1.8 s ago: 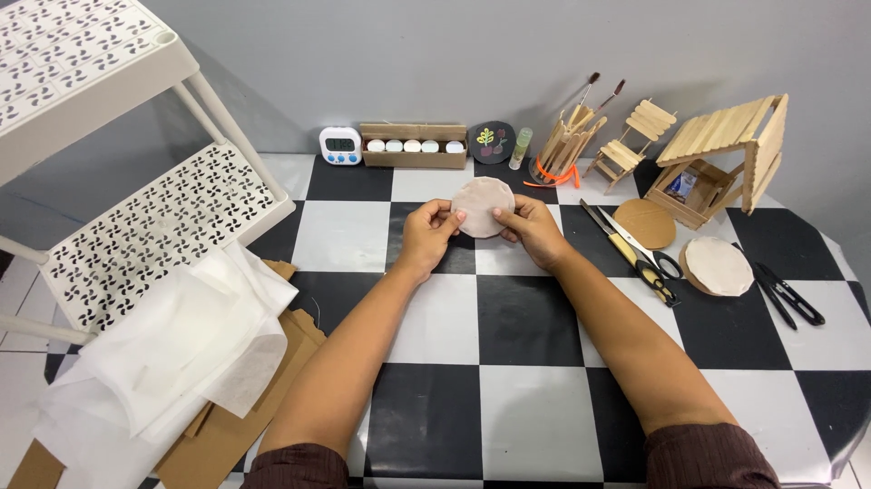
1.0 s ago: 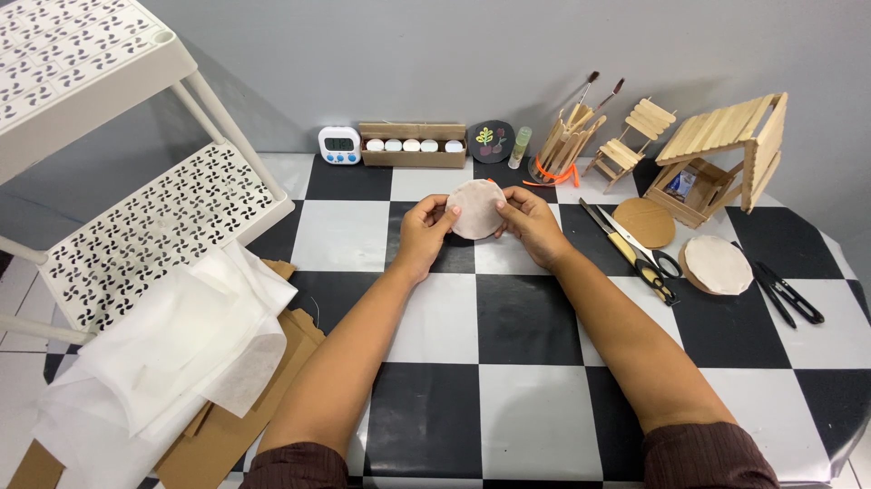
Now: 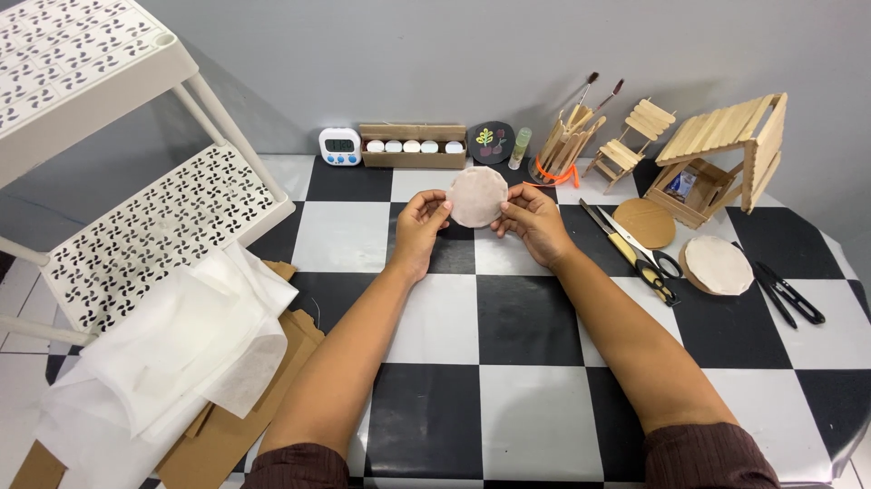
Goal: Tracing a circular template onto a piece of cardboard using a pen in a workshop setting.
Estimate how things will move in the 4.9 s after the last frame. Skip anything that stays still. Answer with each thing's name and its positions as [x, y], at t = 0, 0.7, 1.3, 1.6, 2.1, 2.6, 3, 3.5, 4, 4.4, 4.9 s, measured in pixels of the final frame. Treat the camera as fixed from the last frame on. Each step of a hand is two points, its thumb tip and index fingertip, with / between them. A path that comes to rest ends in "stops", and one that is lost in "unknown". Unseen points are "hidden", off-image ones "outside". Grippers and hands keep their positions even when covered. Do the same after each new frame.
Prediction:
white fabric-covered disc: [478, 197] [477, 199] [476, 203] [477, 202] [476, 198] [478, 196] [466, 191] [464, 187] [459, 189] [465, 207] [464, 211]
left hand: [451, 202]/[448, 194] [448, 206]/[444, 199] [445, 210]/[444, 202] [448, 211]/[445, 204] [451, 221]/[445, 195] [458, 224]/[450, 180] [435, 207]/[419, 181] [435, 203]/[424, 181] [440, 206]/[429, 178] [443, 210]/[434, 180] [438, 207]/[427, 180]
right hand: [500, 205]/[501, 199] [502, 201]/[500, 203] [497, 210]/[497, 207] [500, 206]/[500, 206] [498, 211]/[498, 196] [495, 219]/[499, 171] [493, 216]/[497, 178] [497, 217]/[496, 184] [492, 214]/[487, 201] [494, 208]/[495, 188] [484, 217]/[488, 195]

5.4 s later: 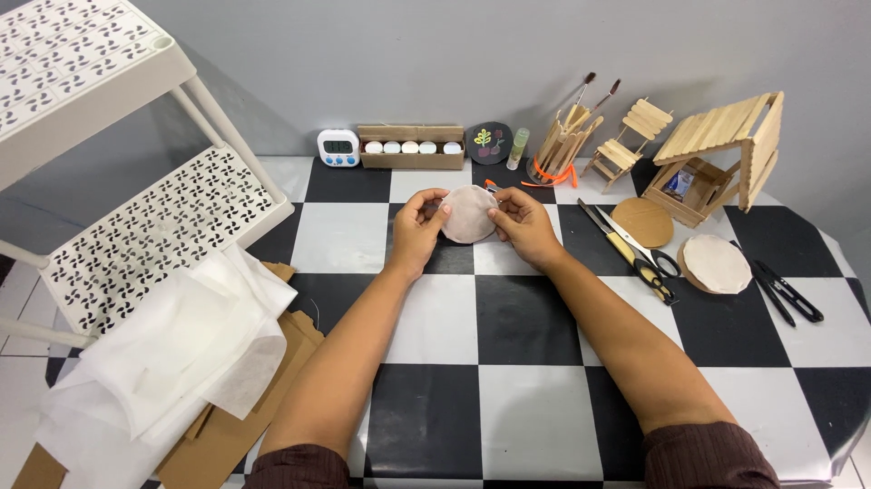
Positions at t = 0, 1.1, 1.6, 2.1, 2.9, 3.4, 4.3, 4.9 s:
white fabric-covered disc: [468, 213] [577, 199] [710, 251] [709, 263] [712, 264] [735, 268] stops
brown cardboard sheet: [238, 427] [238, 427] [238, 427] [238, 427] [238, 427] [238, 427] [238, 427] [258, 396]
left hand: [449, 207]/[446, 194] [545, 200]/[544, 184] [678, 240]/[679, 224] [683, 249]/[685, 240] [691, 250]/[694, 239] [620, 274]/[644, 210] [300, 305]/[287, 252] [253, 369]/[261, 287]
right hand: [489, 212]/[488, 202] [601, 191]/[609, 177] [747, 258]/[752, 245] [736, 272]/[738, 262] [739, 263]/[742, 263] [621, 265]/[625, 236] [325, 287]/[318, 279] [312, 315]/[294, 289]

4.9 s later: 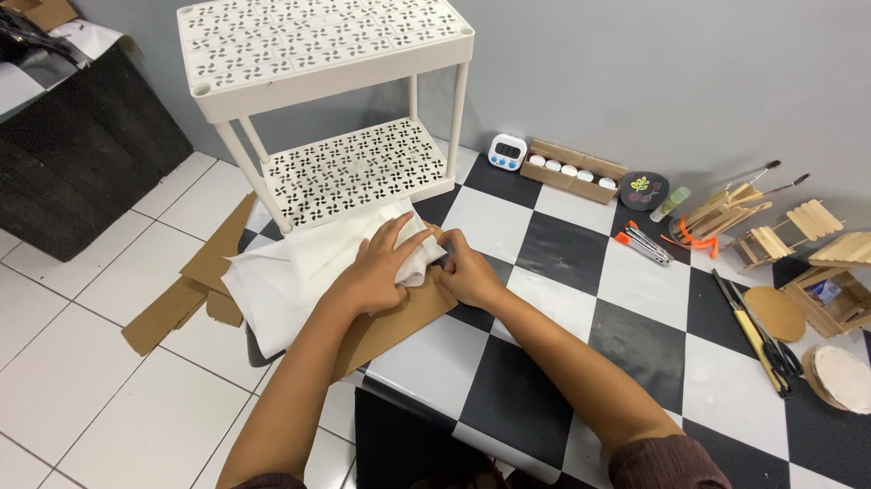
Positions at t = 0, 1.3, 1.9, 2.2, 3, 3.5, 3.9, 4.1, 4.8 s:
brown cardboard sheet: [388, 319] [567, 294] [571, 304] [576, 303] [565, 290] stops
bunch of orange-tipped metal tongs: [644, 243] [644, 243] [644, 243] [665, 255] [822, 336] [792, 337] [797, 340] [791, 339] [795, 346]
brown cardboard circle template: [773, 312] [773, 312] [773, 312] [773, 312] [773, 312] [792, 312] [792, 305] [794, 281] [757, 293]
left hand: [402, 293]/[429, 233] [487, 282]/[505, 227] [564, 254]/[560, 233] [587, 253]/[593, 234] [741, 310]/[763, 292] [756, 303]/[748, 287] [758, 289]/[757, 285] [764, 271]/[760, 265] [851, 348]/[859, 350]
right hand: [448, 273]/[441, 247] [654, 306]/[641, 291] [647, 265]/[651, 242] [653, 269]/[662, 256] [791, 346]/[810, 340] [773, 351]/[781, 336] [781, 352]/[788, 339] [780, 353]/[786, 343] outside

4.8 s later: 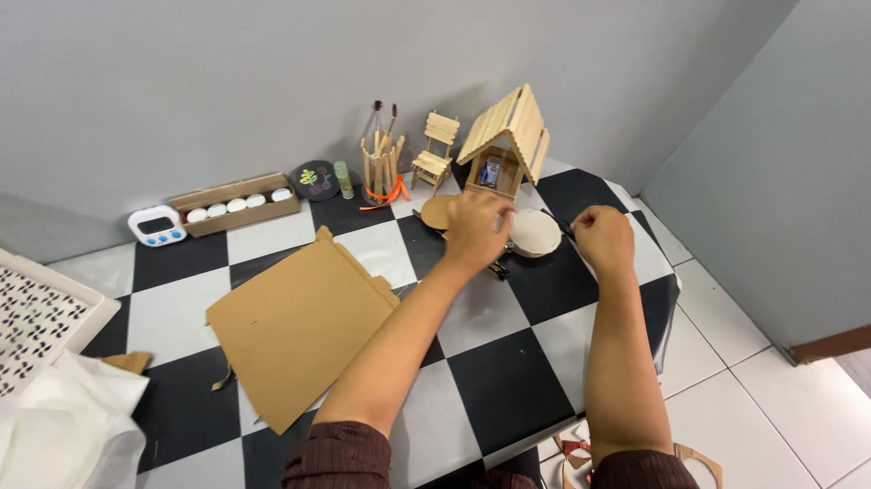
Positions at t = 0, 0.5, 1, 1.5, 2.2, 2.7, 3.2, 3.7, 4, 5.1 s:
brown cardboard sheet: [297, 325] [297, 325] [297, 325] [324, 317] [324, 331] [317, 323] [309, 322] stops
brown cardboard circle template: [441, 212] [441, 212] [441, 212] [446, 209] [332, 270] [318, 289] [320, 286] [322, 281] stops
black pen: [566, 228] [570, 227] [562, 211] [449, 217] [367, 277] [356, 271] [367, 256] [366, 255] [366, 256] [387, 234]
left hand: [509, 216]/[513, 214] [562, 238]/[559, 241] [508, 227]/[507, 227] [303, 280]/[292, 263] [301, 299]/[299, 274] [279, 284]/[282, 258] [319, 310]/[309, 276] [317, 301]/[318, 274] [320, 299]/[319, 273] [319, 297]/[327, 277]
right hand: [578, 229]/[575, 230] [584, 246]/[580, 248] [552, 221]/[565, 213] [427, 237]/[438, 207] [350, 273]/[343, 265] [339, 277]/[331, 280] [362, 271]/[351, 258] [359, 270]/[351, 259] [360, 270]/[351, 259] [373, 238]/[366, 233]

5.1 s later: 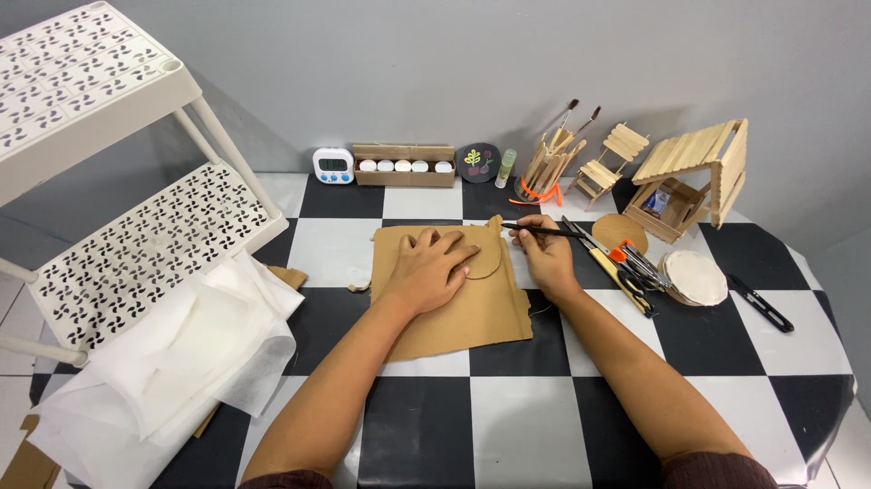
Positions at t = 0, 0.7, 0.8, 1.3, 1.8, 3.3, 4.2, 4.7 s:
black pen: [542, 230] [531, 230] [531, 230] [532, 231] [533, 231] [524, 240] [511, 254] [502, 254]
right hand: [523, 229]/[518, 223] [516, 229]/[508, 230] [515, 229]/[508, 230] [515, 229]/[508, 229] [516, 229]/[509, 230] [512, 240]/[505, 241] [496, 259]/[497, 263] [486, 263]/[484, 265]

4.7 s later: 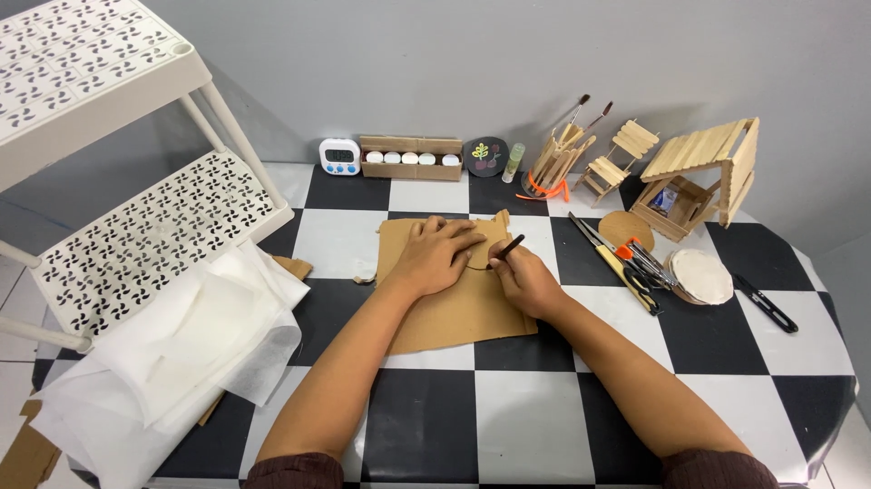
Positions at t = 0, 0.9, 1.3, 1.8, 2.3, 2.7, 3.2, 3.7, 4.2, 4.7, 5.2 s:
black pen: [508, 249] [492, 256] [501, 254] [546, 214] [477, 213] [465, 224] [453, 226] [456, 205] [482, 195] [505, 193] [524, 207]
left hand: [468, 254]/[480, 241] [454, 252]/[482, 243] [455, 251]/[482, 244] [480, 249]/[494, 246] [503, 270]/[497, 256] [504, 270]/[503, 264] [495, 274]/[503, 281] [496, 264]/[486, 254] [494, 257]/[482, 247] [491, 256]/[487, 250] [481, 248]/[481, 250]
right hand: [492, 257]/[489, 260] [476, 260]/[467, 256] [486, 260]/[478, 260] [526, 220]/[516, 222] [467, 231]/[459, 228] [459, 247]/[451, 247] [451, 246]/[451, 248] [450, 224]/[447, 226] [471, 210]/[466, 210] [490, 209]/[484, 210] [512, 220]/[505, 220]

